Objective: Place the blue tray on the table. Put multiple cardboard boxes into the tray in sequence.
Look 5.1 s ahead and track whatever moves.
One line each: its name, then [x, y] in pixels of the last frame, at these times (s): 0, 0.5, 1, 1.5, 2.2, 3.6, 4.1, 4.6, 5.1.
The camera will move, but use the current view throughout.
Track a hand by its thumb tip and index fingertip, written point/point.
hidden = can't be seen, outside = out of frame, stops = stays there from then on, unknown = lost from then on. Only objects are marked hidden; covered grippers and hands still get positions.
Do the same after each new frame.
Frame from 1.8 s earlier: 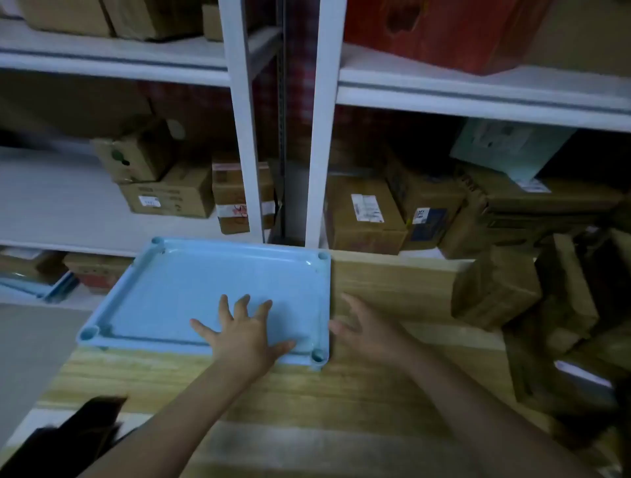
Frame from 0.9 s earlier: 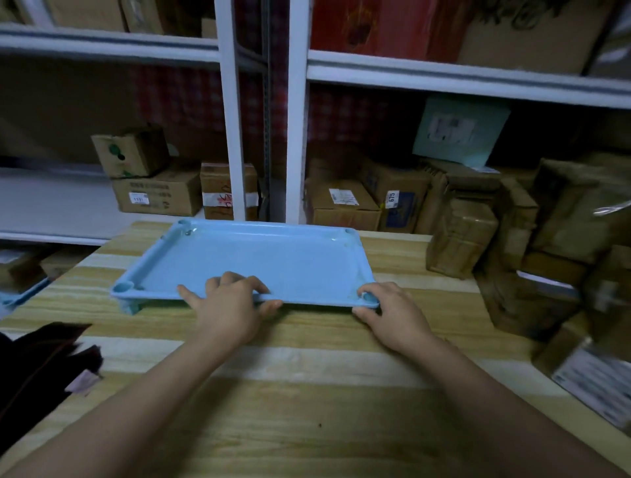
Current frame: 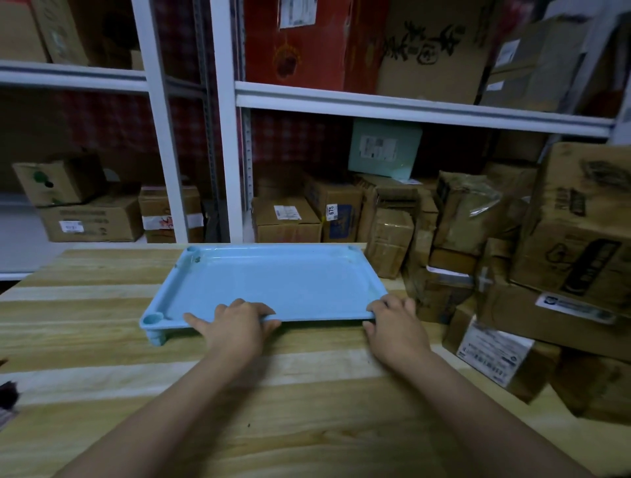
light blue plastic tray: [268, 285] [249, 279] stops
stained cardboard box with black logo: [584, 227] [584, 227] [572, 228] [477, 191] [325, 241] [302, 248] [298, 242] [322, 250] [310, 248]
left hand: [277, 312]/[270, 308] [442, 266]/[426, 242] [554, 257]/[550, 207] [415, 220]/[409, 195] [260, 284]/[263, 288] [238, 266]/[265, 277] [221, 269]/[242, 273] [252, 274]/[256, 273] [247, 267]/[225, 251]
right hand: [365, 314]/[368, 298] [505, 264]/[508, 249] outside [573, 253]/[569, 252] [372, 290]/[357, 309] [315, 274]/[314, 282] [313, 272]/[310, 276] [360, 272]/[335, 281] [359, 264]/[346, 273]

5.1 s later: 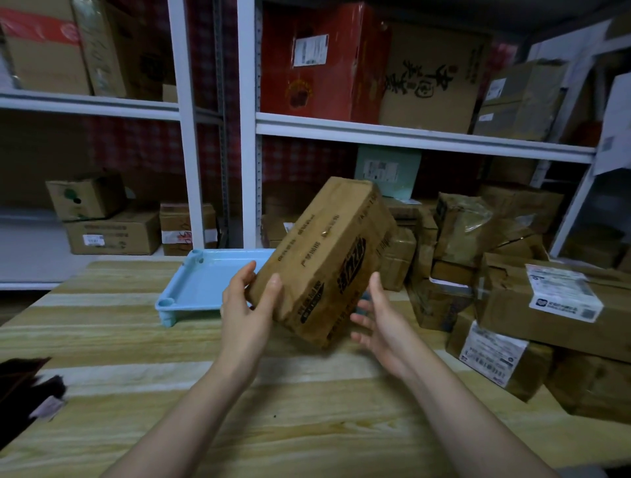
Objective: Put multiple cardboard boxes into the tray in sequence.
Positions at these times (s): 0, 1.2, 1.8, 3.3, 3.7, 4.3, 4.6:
stained cardboard box with black logo: [323, 260] [333, 268] [333, 264] [330, 274] [335, 275] [349, 256] [357, 264]
left hand: [278, 272]/[257, 258] [295, 291]/[280, 275] [286, 280]/[281, 284] [282, 297]/[296, 292] [279, 306]/[295, 295] [296, 264]/[316, 282] [308, 255]/[316, 266]
right hand: [372, 272]/[359, 281] [375, 298]/[371, 275] [376, 276]/[346, 282] [375, 294]/[366, 292] [386, 291]/[373, 287] [397, 274]/[397, 254] [404, 272]/[402, 250]

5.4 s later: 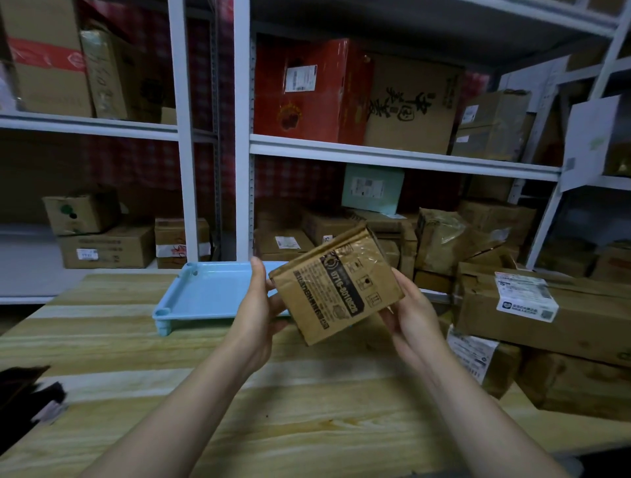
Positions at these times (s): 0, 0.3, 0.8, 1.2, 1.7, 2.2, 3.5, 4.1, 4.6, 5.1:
stained cardboard box with black logo: [336, 283] [329, 288] [322, 275] [294, 281] [233, 264] [208, 269] [200, 271] stops
long cardboard box marked CP: [544, 311] [544, 311] [544, 311] [544, 311] hidden hidden [556, 314] [547, 313] [464, 245] [357, 267]
left hand: [258, 257]/[298, 273] [283, 278]/[303, 290] [282, 310]/[279, 284] [242, 277]/[246, 271] [166, 299]/[162, 292] [150, 287]/[169, 292] [394, 348]/[385, 340] [387, 361]/[382, 360] [350, 322]/[350, 323] [262, 281]/[277, 284]
right hand: [387, 280]/[383, 268] [381, 290]/[387, 272] [347, 293]/[347, 284] [316, 285]/[315, 288] [251, 255]/[249, 264] [231, 258]/[221, 268] [465, 284]/[458, 298] [544, 295]/[536, 320] [465, 281]/[466, 290] [377, 292]/[373, 294]

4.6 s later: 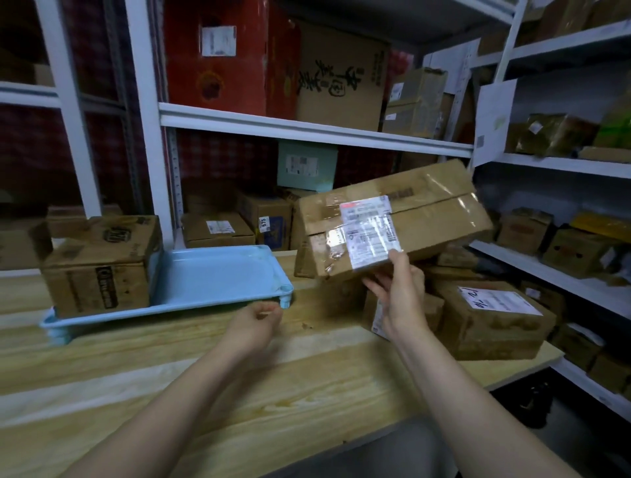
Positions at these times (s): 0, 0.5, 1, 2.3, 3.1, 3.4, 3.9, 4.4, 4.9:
long cardboard box marked CP: [392, 219] [281, 247] [278, 241] [274, 249] [271, 263] [265, 266] [268, 251] [261, 263] [263, 281]
left hand: [280, 304]/[281, 305] [176, 270]/[198, 272] [206, 282]/[215, 280] [216, 277]/[214, 274] [213, 296]/[218, 290] [236, 272]/[215, 275] [230, 261]/[244, 273] [243, 278]/[253, 278] [217, 290]/[228, 279]
right hand: [388, 252]/[390, 261] [307, 271]/[304, 273] [308, 267]/[302, 261] [322, 264]/[306, 264] [305, 268]/[296, 262] [308, 265]/[306, 254] [290, 269]/[280, 273] [298, 272]/[287, 278] [307, 285]/[299, 277]

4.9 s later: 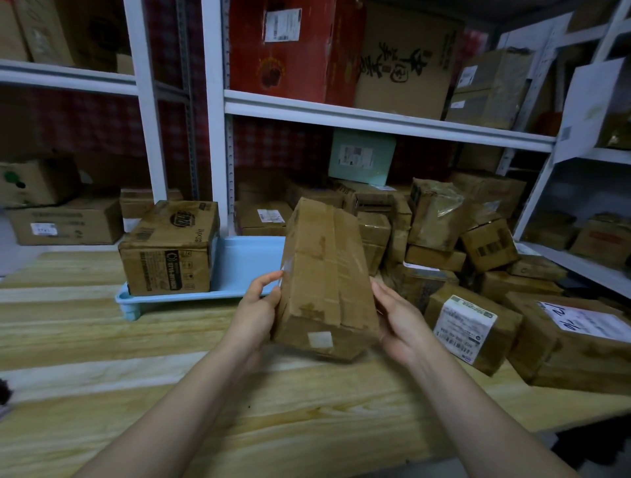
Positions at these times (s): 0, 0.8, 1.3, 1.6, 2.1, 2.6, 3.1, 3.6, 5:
long cardboard box marked CP: [325, 278] [331, 279] [329, 271] [334, 273] [329, 270] [345, 240] [375, 221] [358, 283] [279, 247]
left hand: [277, 283]/[288, 272] [284, 278]/[299, 277] [291, 291]/[285, 274] [298, 293]/[304, 279] [311, 265]/[295, 266] [322, 286]/[301, 245] [311, 270]/[305, 240] [315, 260]/[309, 263] [215, 291]/[202, 300]
right hand: [368, 285]/[358, 276] [372, 285]/[376, 270] [365, 283]/[362, 270] [367, 270]/[341, 278] [362, 276]/[358, 270] [393, 256]/[382, 247] [400, 250]/[389, 232] [380, 275]/[374, 303] [304, 240]/[308, 252]

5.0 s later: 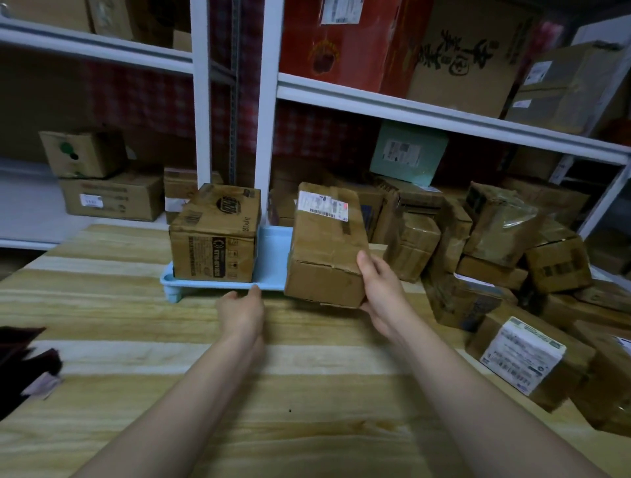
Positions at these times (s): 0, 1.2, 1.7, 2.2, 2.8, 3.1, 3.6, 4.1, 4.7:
long cardboard box marked CP: [328, 244] [293, 241] stops
cardboard box with label marked 12-16: [603, 375] [603, 375] [603, 375] [603, 375] outside outside outside [419, 231] [388, 255]
left hand: [258, 283]/[242, 290] [241, 293]/[233, 289] [350, 311]/[340, 298] [434, 351]/[412, 338] [445, 363]/[418, 343] [446, 365]/[418, 346] [433, 335]/[417, 321] [361, 246]/[375, 248] [354, 253]/[365, 261]
right hand: [357, 241]/[356, 252] [329, 226]/[321, 246] [425, 262]/[416, 260] [553, 314]/[564, 303] outside outside outside [487, 256]/[457, 259] [433, 292]/[424, 276]

